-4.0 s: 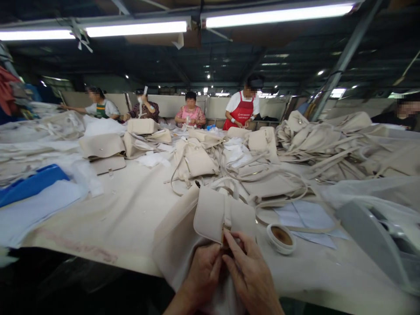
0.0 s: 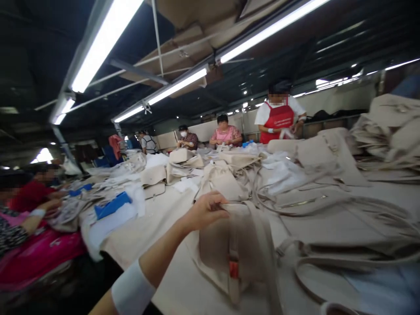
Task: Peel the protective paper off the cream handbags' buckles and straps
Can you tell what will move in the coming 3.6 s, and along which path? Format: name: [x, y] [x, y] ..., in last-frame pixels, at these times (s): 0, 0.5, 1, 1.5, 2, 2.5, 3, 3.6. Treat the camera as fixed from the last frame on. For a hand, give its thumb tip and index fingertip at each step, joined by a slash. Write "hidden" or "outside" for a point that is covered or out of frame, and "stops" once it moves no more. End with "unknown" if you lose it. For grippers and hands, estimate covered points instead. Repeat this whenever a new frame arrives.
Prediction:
cream handbag with gold buckle: [231, 245] [230, 239] [223, 248] [214, 243] [214, 247] [212, 243] [212, 243] [216, 245]
left hand: [232, 216]/[229, 213] [230, 204]/[229, 203] [217, 208]/[223, 202] [233, 232]/[245, 228] [224, 228]/[236, 226] [227, 203]/[229, 208] [255, 245]/[265, 250] [244, 247]/[244, 244]

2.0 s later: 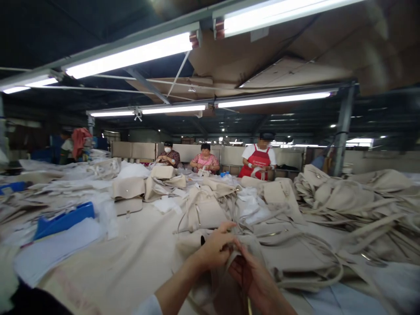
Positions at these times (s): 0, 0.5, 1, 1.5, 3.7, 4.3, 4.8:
left hand: [227, 251]/[239, 248] [232, 226]/[232, 231] [256, 266]/[263, 270] [247, 268]/[244, 266] [252, 276]/[241, 269] [247, 266]/[241, 258] [247, 275]/[249, 277]
right hand: [238, 244]/[233, 248] [235, 244]/[234, 248] [242, 273]/[243, 274] [244, 275]/[244, 277] [242, 264]/[244, 268] [242, 286]/[239, 274] outside

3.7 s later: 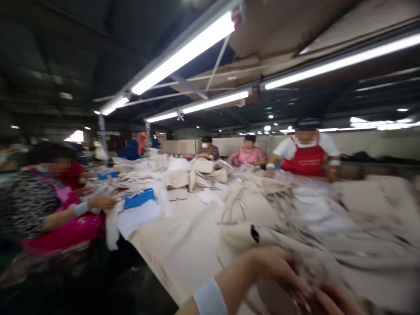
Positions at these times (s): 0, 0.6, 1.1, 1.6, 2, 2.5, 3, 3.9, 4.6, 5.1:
cream handbag with gold buckle: [269, 262] [267, 264] [270, 265] [255, 247] [251, 250] [250, 250] [249, 249] [241, 250] stops
white protective paper sheet: outside outside outside outside outside outside outside outside [264, 296] [260, 277]
left hand: [319, 292]/[301, 278] [310, 278]/[299, 266] [310, 289]/[313, 291] [267, 226]/[264, 225] [286, 260]/[279, 257] [278, 273]/[271, 270] [279, 272]/[270, 269] [283, 291]/[287, 289] [269, 283]/[257, 273] [261, 285]/[244, 260]
right hand: [301, 273]/[303, 278] [303, 298]/[297, 284] outside outside outside outside outside [334, 307]/[323, 297] [274, 271]/[267, 278] [261, 265]/[262, 263]

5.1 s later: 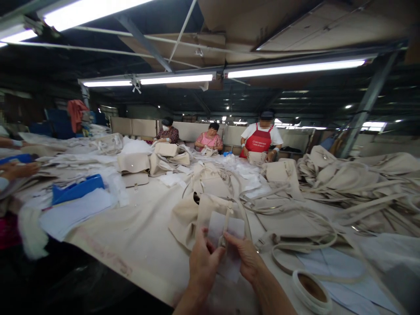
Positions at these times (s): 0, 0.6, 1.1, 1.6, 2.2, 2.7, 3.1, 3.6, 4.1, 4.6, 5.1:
cream handbag with gold buckle: [205, 224] [205, 222] [203, 220] [202, 220] [208, 221] [210, 222] [213, 220] [212, 220] [209, 221] stops
white protective paper sheet: [226, 243] [225, 241] [226, 231] [229, 234] [239, 231] [248, 232] [256, 229] [253, 232] [251, 229] [248, 228] [247, 231]
left hand: [221, 247]/[208, 231] [221, 248]/[215, 244] [217, 247]/[214, 242] [218, 256]/[223, 246] [226, 228]/[226, 235] [238, 229]/[236, 232] [243, 231]/[240, 235] [242, 238]/[238, 240] [244, 238]/[238, 241] [244, 241]/[241, 246] [244, 245]/[241, 240]
right hand: [223, 232]/[222, 230] [225, 225]/[225, 226] [228, 214]/[231, 212] [236, 207]/[230, 210] [229, 215]/[230, 209] [242, 223]/[243, 223] [238, 244]/[241, 255] [242, 245]/[247, 247] [246, 250]/[238, 248] [242, 246]/[242, 240] [244, 248]/[244, 236]

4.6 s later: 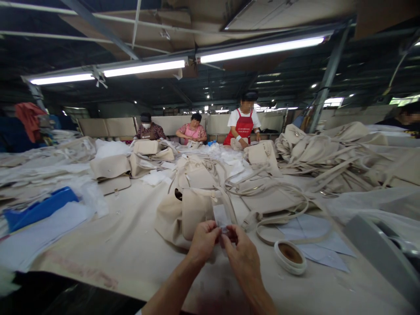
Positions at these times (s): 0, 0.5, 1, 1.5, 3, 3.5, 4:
white protective paper sheet: [222, 220] [222, 221] [222, 219] [223, 221] [217, 231] [208, 234] [209, 219]
left hand: [226, 229]/[225, 234] [226, 233]/[224, 228] [227, 231]/[224, 227] [230, 232]/[227, 225] [218, 221]/[215, 222] [209, 217]/[207, 223] [209, 218]/[212, 219]
right hand: [226, 234]/[226, 228] [227, 235]/[228, 222] [227, 234]/[226, 230] [228, 233]/[226, 229] [222, 258]/[214, 246] unknown

